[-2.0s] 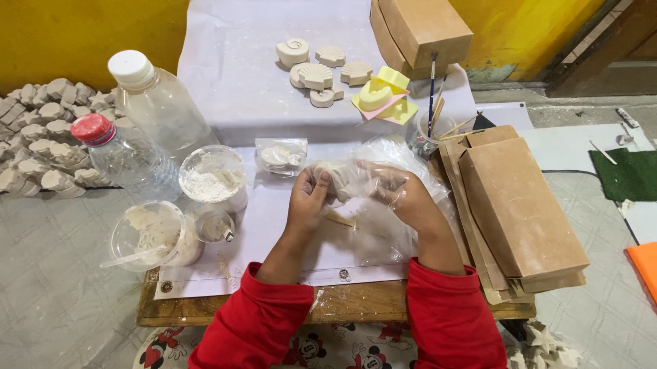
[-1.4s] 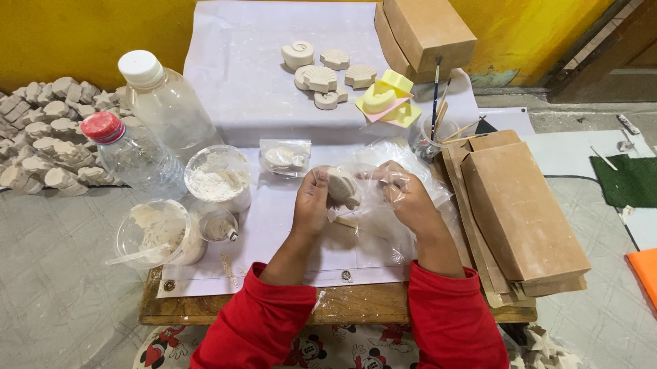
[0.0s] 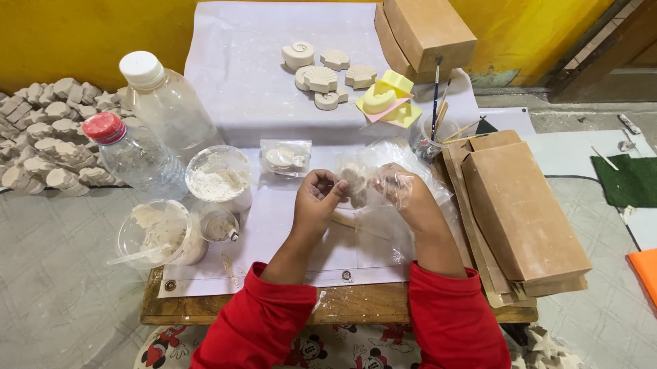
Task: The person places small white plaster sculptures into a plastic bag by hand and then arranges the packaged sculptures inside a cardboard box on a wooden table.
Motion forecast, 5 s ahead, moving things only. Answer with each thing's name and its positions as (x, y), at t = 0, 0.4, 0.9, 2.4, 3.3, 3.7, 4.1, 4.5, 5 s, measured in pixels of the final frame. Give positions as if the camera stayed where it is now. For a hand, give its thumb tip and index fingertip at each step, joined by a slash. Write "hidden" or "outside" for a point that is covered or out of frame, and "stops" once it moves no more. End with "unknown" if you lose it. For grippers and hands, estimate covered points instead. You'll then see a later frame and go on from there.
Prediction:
white plaster sculpture: (354, 179) (355, 182) (360, 172) (347, 170) (351, 184) (369, 233) (358, 230) (356, 232) (362, 207)
small clear plastic bag: (377, 184) (377, 185) (376, 177) (356, 179) (382, 178) (378, 202) (379, 197) (361, 199) (373, 165)
left hand: (344, 182)/(335, 180) (352, 187)/(337, 179) (345, 177)/(340, 181) (360, 199)/(356, 223) (378, 217)/(376, 210) (356, 203)/(364, 192) (365, 199)/(364, 199) (351, 204)/(357, 186) (376, 214)/(368, 194)
right hand: (365, 195)/(370, 188) (359, 195)/(362, 177) (368, 186)/(374, 181) (353, 177)/(352, 179) (401, 164)/(383, 169) (404, 101)/(355, 164) (376, 159)/(367, 138) (366, 198)/(381, 200) (422, 103)/(427, 100)

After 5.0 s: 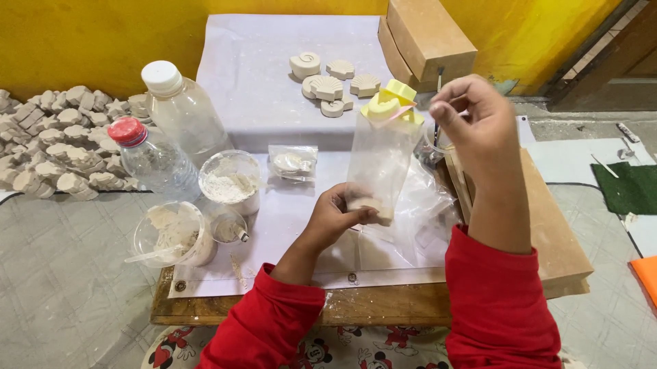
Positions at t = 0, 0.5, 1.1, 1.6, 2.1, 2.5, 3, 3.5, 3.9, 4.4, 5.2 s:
white plaster sculpture: (369, 209) (356, 196) (354, 203) (356, 195) (358, 194) (358, 202) stops
small clear plastic bag: (380, 169) (362, 159) (375, 171) (358, 161) (357, 168) (358, 177) (357, 181) (363, 191) (363, 189) (361, 194) (360, 194)
left hand: (382, 216)/(375, 197) (366, 200)/(353, 183) (367, 208)/(358, 191) (363, 197)/(354, 185) (345, 176)/(360, 180) (340, 177)/(344, 179) (336, 179)/(343, 163) (344, 181)/(344, 182) (340, 181)/(334, 171) (354, 197)/(353, 183) (345, 188)/(342, 178)
right hand: (428, 109)/(432, 106) (380, 163)/(385, 146) (416, 149)/(421, 144) (412, 174)/(402, 139) (372, 174)/(377, 171) (382, 173)/(390, 169) (374, 179)/(372, 161) (378, 170)/(377, 174) (380, 171)/(379, 166) (374, 195)/(374, 178) (377, 184)/(374, 174)

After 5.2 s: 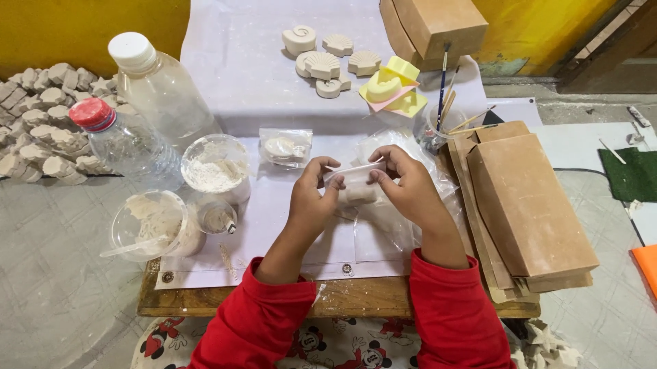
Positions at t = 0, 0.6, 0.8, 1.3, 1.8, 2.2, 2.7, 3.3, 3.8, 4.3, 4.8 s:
white plaster sculpture: (357, 194) (358, 193) (357, 194) (353, 196) (351, 191) (335, 154) (282, 144) stops
small clear plastic bag: (356, 184) (355, 188) (356, 189) (352, 191) (351, 187) (335, 151) (281, 141) (286, 143) stops
left hand: (341, 178)/(338, 167) (345, 191)/(347, 181) (343, 181)/(342, 181) (351, 197)/(344, 187) (341, 178)/(339, 179) (300, 156)/(310, 152) (301, 172)/(273, 159) (310, 177)/(290, 167) (339, 184)/(323, 165) stops
right hand: (374, 172)/(372, 162) (369, 181)/(367, 175) (369, 178)/(368, 176) (366, 195)/(361, 177) (360, 172)/(362, 172) (351, 134)/(351, 132) (294, 127)/(297, 128) outside/(405, 18) (472, 29)/(485, 38) (464, 31)/(481, 25) (533, 48)/(534, 49)

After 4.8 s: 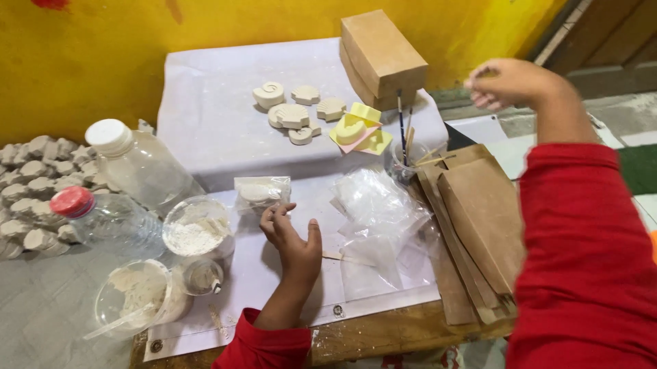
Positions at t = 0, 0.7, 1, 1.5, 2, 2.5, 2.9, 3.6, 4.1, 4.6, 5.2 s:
white plaster sculpture: (262, 192) (262, 192) (262, 192) (262, 192) (262, 192) (262, 192) (262, 192) (262, 192) (262, 192) (262, 200) (329, 270)
small clear plastic bag: (262, 190) (262, 190) (262, 190) (262, 190) (262, 190) (262, 190) (262, 190) (262, 190) (262, 190) (261, 198) (330, 267)
brown cardboard box with hinged lid: (487, 220) (507, 232) (506, 232) (422, 308) (351, 321) (349, 309) (353, 306) (359, 289) (344, 285) (343, 285) (352, 285)
left hand: (312, 224)/(294, 208) (314, 227)/(295, 210) (318, 227)/(301, 213) (345, 354)/(307, 265) outside/(282, 293) (322, 366)/(277, 285) (325, 368)/(269, 291) (290, 357)/(301, 300) (295, 357)/(297, 295) outside/(294, 293) outside/(293, 290)
right hand: (468, 85)/(470, 84) (508, 242)/(521, 221) (507, 243)/(528, 218) (439, 310)/(423, 254) (377, 311)/(364, 263) (394, 333)/(365, 310) (403, 299)/(390, 258) (348, 229)/(363, 216) (253, 196)/(264, 178) (251, 214)/(264, 189) (332, 298)/(331, 277)

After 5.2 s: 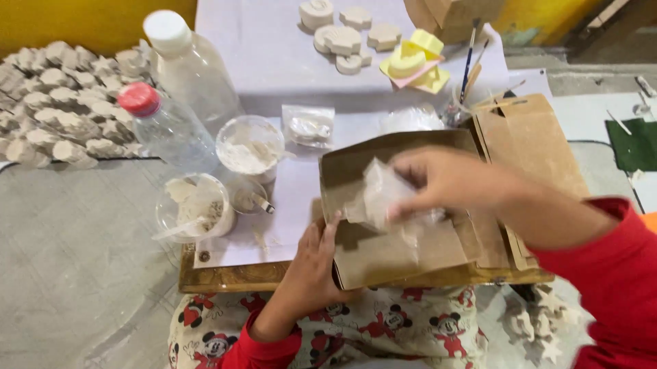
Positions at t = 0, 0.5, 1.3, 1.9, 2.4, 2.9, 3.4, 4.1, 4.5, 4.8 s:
white plaster sculpture: (385, 195) (359, 249) (358, 250) (358, 251) (357, 253) (357, 253) (357, 251) hidden hidden hidden
small clear plastic bag: (385, 193) (360, 248) (359, 250) (359, 251) (360, 253) (359, 253) (365, 263) stops
plaster sculpture wrapped in a clear bag: (308, 126) (308, 126) (308, 126) (308, 126) (305, 125) (306, 127) (312, 89) (397, 235) (401, 235) (408, 236)
left hand: (367, 297)/(337, 214) (361, 292)/(337, 217) (362, 290)/(351, 243) (363, 293)/(357, 251) (357, 295)/(356, 247) (361, 297)/(356, 242) (357, 289)/(331, 233) (394, 232)/(390, 211) (381, 228)/(386, 224) (381, 235)/(385, 221)
right hand: (389, 220)/(385, 201) (357, 248)/(366, 243) (388, 249)/(398, 253) (335, 101)/(331, 108) (312, 113)/(314, 115) (314, 117)/(315, 116) (324, 84)/(317, 90) (408, 213)/(393, 216) (414, 225)/(404, 216) (414, 243)/(403, 225)

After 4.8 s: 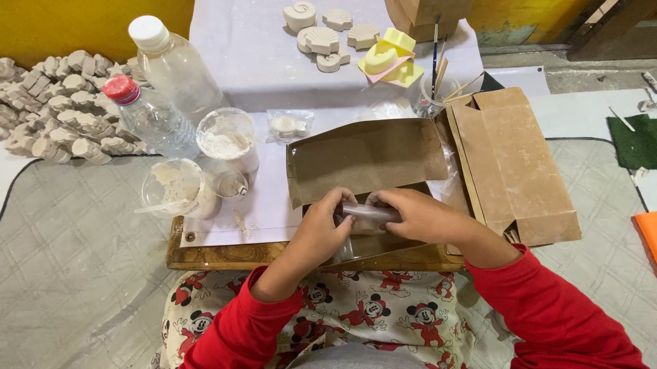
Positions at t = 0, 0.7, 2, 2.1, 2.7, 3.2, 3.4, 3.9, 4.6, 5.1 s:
plaster sculpture wrapped in a clear bag: (370, 216) (372, 215) (369, 219) (369, 219) (369, 220) (373, 220) (369, 225) (372, 224) (371, 222) (362, 228)
left hand: (351, 219)/(355, 205) (362, 205)/(362, 200) (356, 212)/(360, 202) (357, 211)/(359, 205) (357, 225)/(360, 211) (354, 220)/(360, 213) (355, 229)/(357, 221) (353, 218)/(364, 212) (347, 217)/(361, 202) (341, 244)/(340, 234)
right hand: (382, 227)/(373, 210) (388, 212)/(382, 207) (390, 213)/(385, 208) (391, 209)/(386, 206) (386, 215)/(382, 214) (391, 210)/(375, 206) (381, 213)/(371, 213) (387, 216)/(375, 218) (389, 219)/(386, 218) (379, 225)/(374, 231)

